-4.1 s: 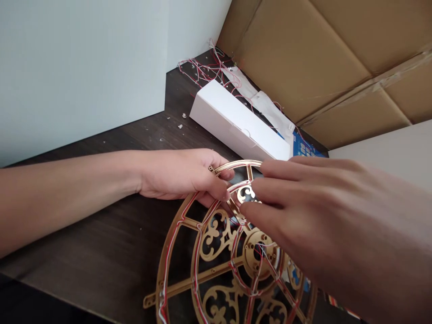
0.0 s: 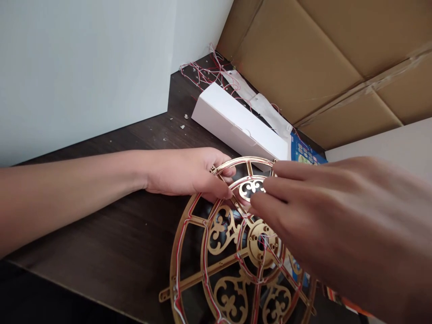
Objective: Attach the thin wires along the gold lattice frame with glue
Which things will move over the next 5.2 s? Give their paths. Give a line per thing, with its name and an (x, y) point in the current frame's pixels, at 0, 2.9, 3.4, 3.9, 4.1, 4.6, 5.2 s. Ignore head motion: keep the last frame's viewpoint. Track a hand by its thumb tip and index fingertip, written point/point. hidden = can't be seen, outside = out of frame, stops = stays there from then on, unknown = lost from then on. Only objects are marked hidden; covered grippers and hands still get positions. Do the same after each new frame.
gold lattice wheel with wires: (262, 245) (257, 256) (254, 257) (251, 262) (250, 264) (259, 269) (264, 277)
left hand: (239, 204)/(240, 201) (233, 211)/(234, 203) (227, 216)/(229, 202) (226, 213)/(224, 194) (229, 213)/(235, 199) (239, 218)/(242, 204) (231, 211)/(229, 195)

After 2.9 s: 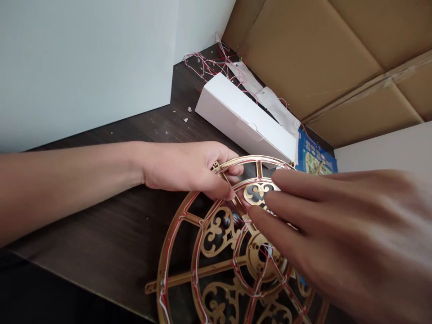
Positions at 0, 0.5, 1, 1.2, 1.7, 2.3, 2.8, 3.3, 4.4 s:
gold lattice wheel with wires: (263, 257) (260, 257) (256, 262) (256, 264) (266, 270) (271, 279) (283, 285) (301, 285) (313, 293)
thin wooden stick: hidden hidden hidden hidden hidden hidden hidden (392, 209) (371, 214)
left hand: (237, 208)/(239, 198) (231, 212)/(233, 198) (229, 210)/(228, 189) (233, 209)/(240, 195) (244, 215)/(248, 200) (235, 208)/(233, 190) (242, 218)/(259, 203) (264, 208)/(242, 183) (281, 179)/(265, 191)
right hand: (275, 231)/(249, 221) (284, 232)/(250, 222) (274, 235)/(256, 232) (270, 230)/(254, 229) (267, 227)/(269, 235) (267, 234)/(251, 226) (352, 214)/(311, 209) (390, 217)/(372, 206) (376, 215)/(351, 207)

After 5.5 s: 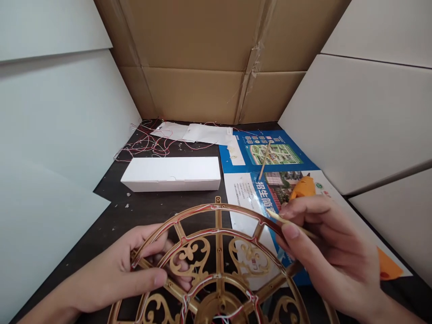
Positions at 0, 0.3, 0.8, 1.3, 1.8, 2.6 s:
gold lattice wheel with wires: (217, 313) (220, 307) (220, 305) (220, 300) (220, 302) (219, 315)

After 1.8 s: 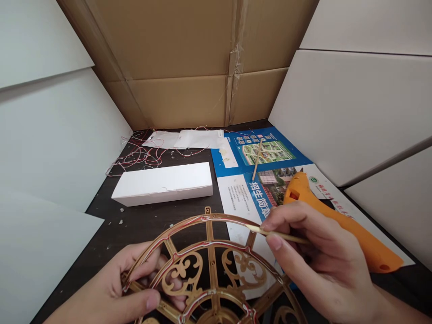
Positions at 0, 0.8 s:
gold lattice wheel with wires: (216, 317) outside
left hand: (163, 294)/(132, 281) (156, 287)/(129, 279)
right hand: (265, 237)/(266, 235) (266, 223)/(264, 227)

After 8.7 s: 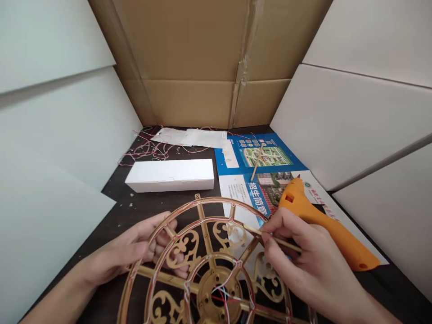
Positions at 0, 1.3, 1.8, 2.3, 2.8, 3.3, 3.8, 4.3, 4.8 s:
gold lattice wheel with wires: (219, 293) (195, 275) (192, 283) (185, 281) (186, 280) (182, 284) (179, 283) (174, 281) (173, 280)
thin wooden stick: (273, 239) (203, 203) (197, 208) (191, 212) (184, 215) (183, 219) stops
left hand: (156, 249)/(184, 231) (162, 232)/(191, 216) (169, 227)/(189, 221) (172, 227)/(189, 224) (173, 228)/(191, 223) (171, 232)/(186, 228) (169, 233)/(182, 230) (166, 233)/(179, 233) (162, 207)/(181, 227)
right hand: (261, 236)/(269, 247) (194, 205)/(197, 202) unknown

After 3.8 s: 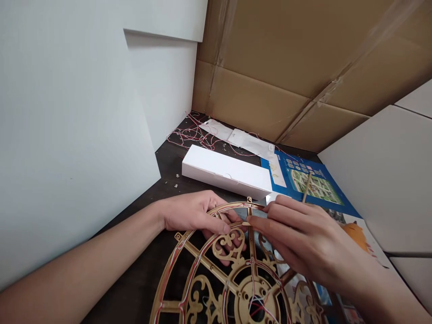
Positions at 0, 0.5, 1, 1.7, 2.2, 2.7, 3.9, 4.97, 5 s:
gold lattice wheel with wires: (257, 304) (256, 301) (256, 300) (250, 301) (250, 306) (246, 304) (247, 305) (246, 311) (245, 311)
left hand: (243, 236)/(245, 237) (243, 237)/(246, 239) (246, 206)/(245, 233) (246, 209)/(238, 234) (248, 212)/(235, 238) (247, 212)/(236, 239) (245, 209)/(237, 237) (244, 214)/(241, 240) (244, 213)/(241, 240)
right hand: (267, 224)/(250, 226) (259, 225)/(249, 224) (258, 225)/(248, 224) (251, 227)/(240, 226) (250, 229)/(236, 229) (253, 230)/(238, 227) (244, 228)/(231, 225) (244, 236)/(238, 232) (244, 239)/(237, 233)

